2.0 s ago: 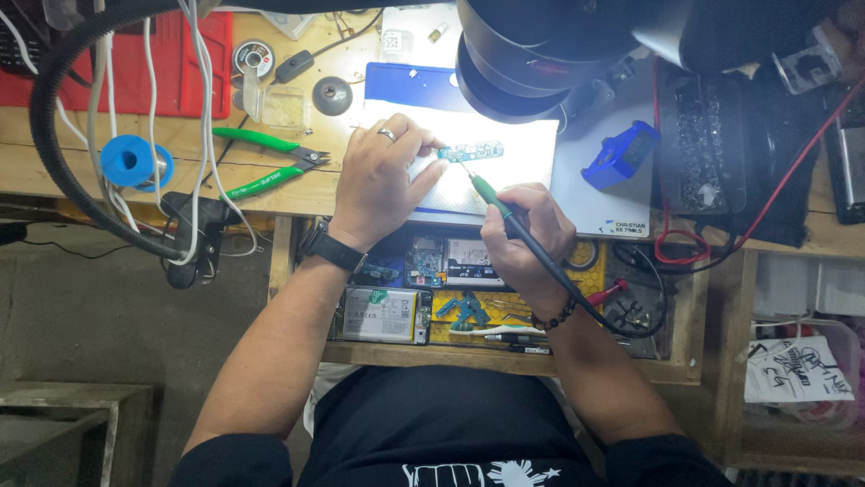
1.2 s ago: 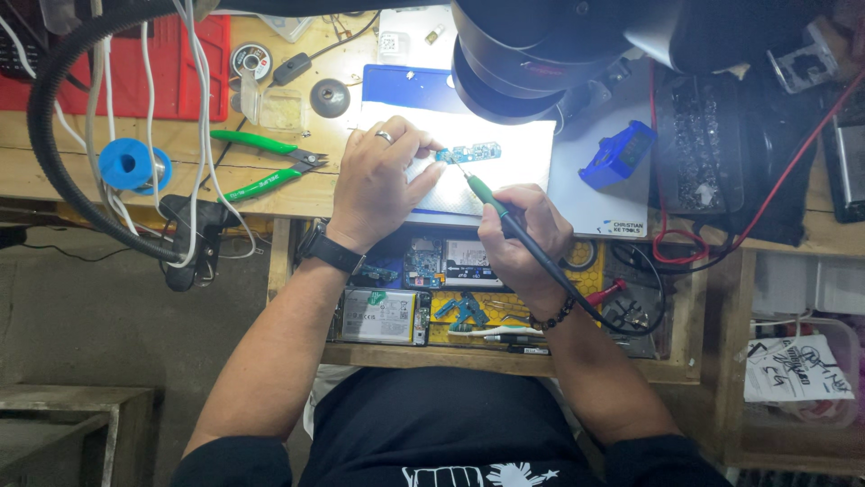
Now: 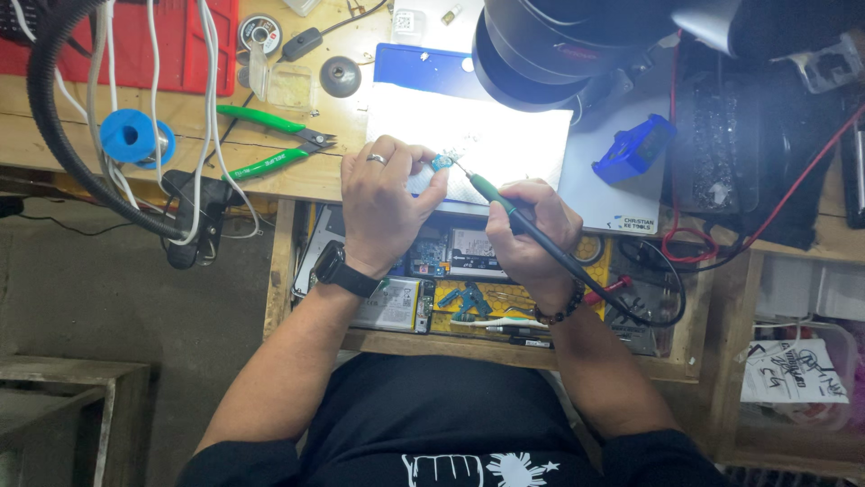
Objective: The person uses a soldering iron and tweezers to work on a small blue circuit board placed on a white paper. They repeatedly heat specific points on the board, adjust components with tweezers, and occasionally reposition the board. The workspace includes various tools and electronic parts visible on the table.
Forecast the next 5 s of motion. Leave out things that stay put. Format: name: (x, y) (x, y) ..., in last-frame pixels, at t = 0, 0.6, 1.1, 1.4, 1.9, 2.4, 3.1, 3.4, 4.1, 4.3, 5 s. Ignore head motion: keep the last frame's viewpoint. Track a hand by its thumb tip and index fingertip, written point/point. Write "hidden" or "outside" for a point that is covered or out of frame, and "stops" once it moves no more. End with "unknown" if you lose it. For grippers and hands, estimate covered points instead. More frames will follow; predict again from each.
green and black soldering iron: (522, 222) (521, 220) (515, 223) (514, 225) (514, 223) (530, 213) (541, 204) (530, 214) (513, 219) stops
narrow blue circuit board: (453, 152) (441, 159) (443, 158) (443, 160) (444, 157) (442, 162) (449, 161) (430, 168) stops
left hand: (443, 173)/(431, 162) (436, 186)/(419, 175) (437, 188)/(422, 175) (437, 191)/(421, 178) (437, 190)/(421, 176) (417, 170)/(423, 160) (434, 182)/(426, 145) (419, 185)/(409, 168) stops
right hand: (496, 201)/(509, 190) (500, 201)/(509, 192) (491, 209)/(502, 196) (490, 209)/(501, 196) (491, 208)/(501, 195) (513, 201)/(519, 189) (525, 194)/(533, 183) (510, 198)/(521, 189) (489, 204)/(503, 190) stops

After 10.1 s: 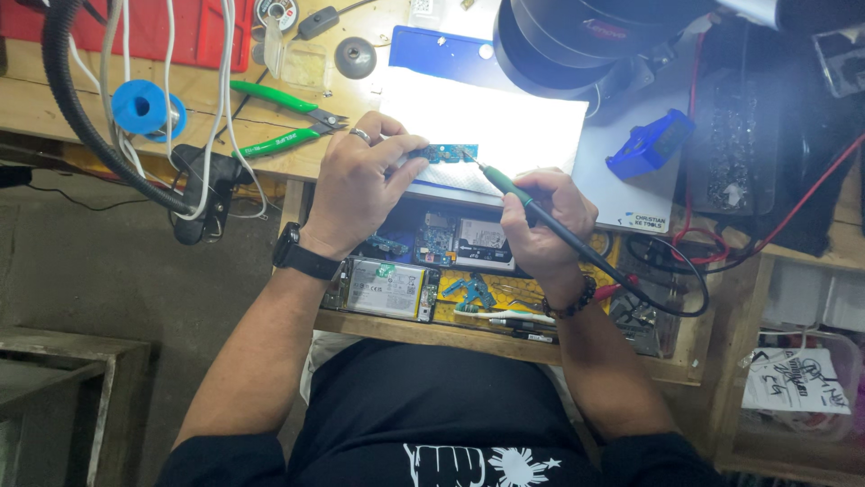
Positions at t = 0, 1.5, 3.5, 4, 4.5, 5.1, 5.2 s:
green and black soldering iron: (532, 206) (618, 182) hidden hidden hidden hidden hidden
left hand: (422, 167)/(423, 148) (461, 185)/(474, 165) (542, 244)/(579, 203) (530, 232)/(564, 188) (487, 221)/(516, 195) (322, 306)/(324, 296) (324, 314)/(324, 305)
right hand: (511, 193)/(523, 183) (591, 159)/(590, 151) unknown

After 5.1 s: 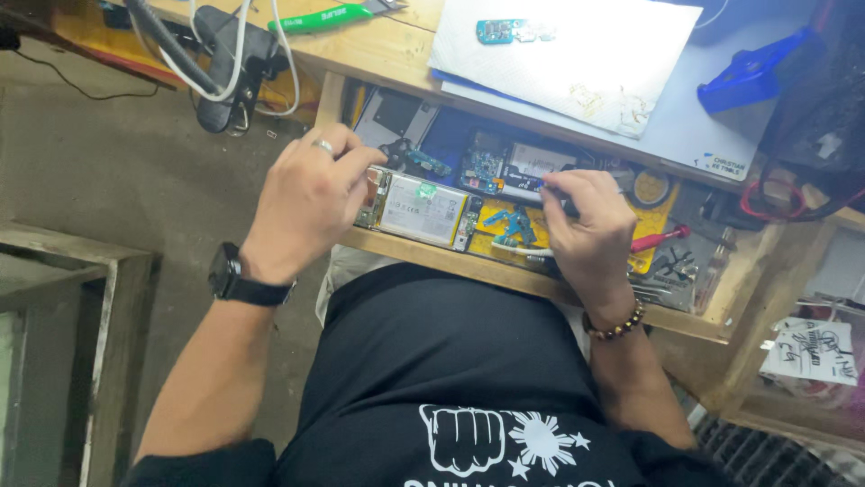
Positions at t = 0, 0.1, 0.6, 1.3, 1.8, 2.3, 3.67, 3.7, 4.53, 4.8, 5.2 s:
narrow blue circuit board: (516, 31) (516, 31) (516, 31) (628, 40) (662, 13) stops
irregular notched blue circuit board: (511, 226) (511, 226) (511, 226) (511, 226) (511, 226) (504, 216) (519, 194) (521, 188) (527, 40) (537, 24) (536, 27)
left hand: (375, 175)/(377, 164) (375, 186)/(375, 176) (410, 175)/(401, 168) (396, 174)/(387, 162) (369, 179)/(371, 163) (370, 184)/(371, 147) (491, 205)/(495, 164) (495, 199)/(499, 161) (521, 14)/outside outside (527, 14)/outside
right hand: (545, 191)/(550, 179) (552, 193)/(557, 177) (571, 130)/(580, 119) (618, 83)/(638, 73) (542, 200)/(543, 188) (504, 233)/(508, 184) (539, 204)/(544, 201) (540, 201)/(544, 198) (570, 52)/outside (556, 52)/(597, 7) (558, 52)/(597, 28)

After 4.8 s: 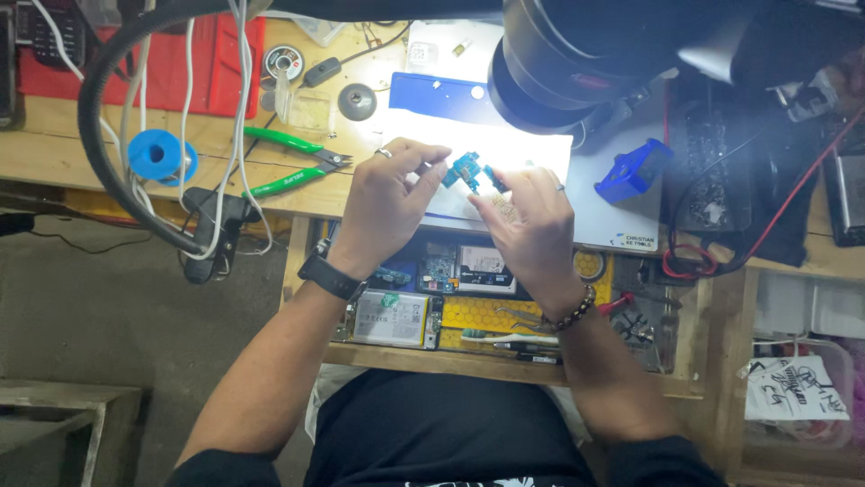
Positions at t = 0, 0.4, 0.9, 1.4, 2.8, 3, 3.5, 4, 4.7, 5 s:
irregular notched blue circuit board: (468, 170) (469, 167) (465, 168) (468, 166) (465, 172) (463, 172) (466, 172) (454, 155) (464, 161) (460, 163)
left hand: (446, 171)/(448, 149) (448, 178)/(443, 159) (444, 173)/(440, 157) (446, 174)/(440, 159) (433, 170)/(447, 139) (434, 170)/(446, 139) (452, 165)/(447, 142) (434, 156)/(429, 133) (433, 171)/(432, 151) (435, 173)/(430, 153)
right hand: (473, 199)/(491, 171) (476, 197)/(498, 180) (486, 196)/(500, 186) (491, 193)/(503, 189) (499, 189)/(499, 181) (498, 189)/(498, 181) (502, 193)/(500, 182) (444, 229)/(459, 198) (436, 240)/(449, 216) (435, 237)/(447, 216)

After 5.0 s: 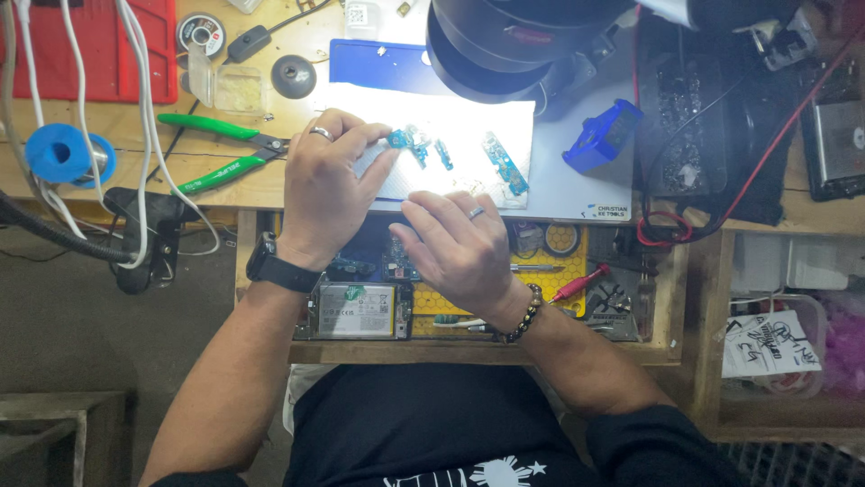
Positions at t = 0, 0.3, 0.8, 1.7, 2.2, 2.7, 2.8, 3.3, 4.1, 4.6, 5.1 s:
irregular notched blue circuit board: (418, 145) (415, 131) (417, 139) (418, 140) (418, 141) (421, 147) (419, 145) (420, 151) (411, 171) (410, 169) (407, 161)
left hand: (394, 156)/(386, 135) (389, 154)/(380, 135) (393, 161)/(383, 141) (399, 167)/(387, 150) (400, 168)/(388, 153) (402, 170)/(387, 156) (403, 170)/(387, 157) (402, 171)/(386, 159) (395, 200)/(379, 188) (394, 200)/(378, 188) (353, 196)/(346, 180)
right hand: (397, 229)/(408, 206) (399, 218)/(409, 200) (453, 177)/(456, 169) unknown

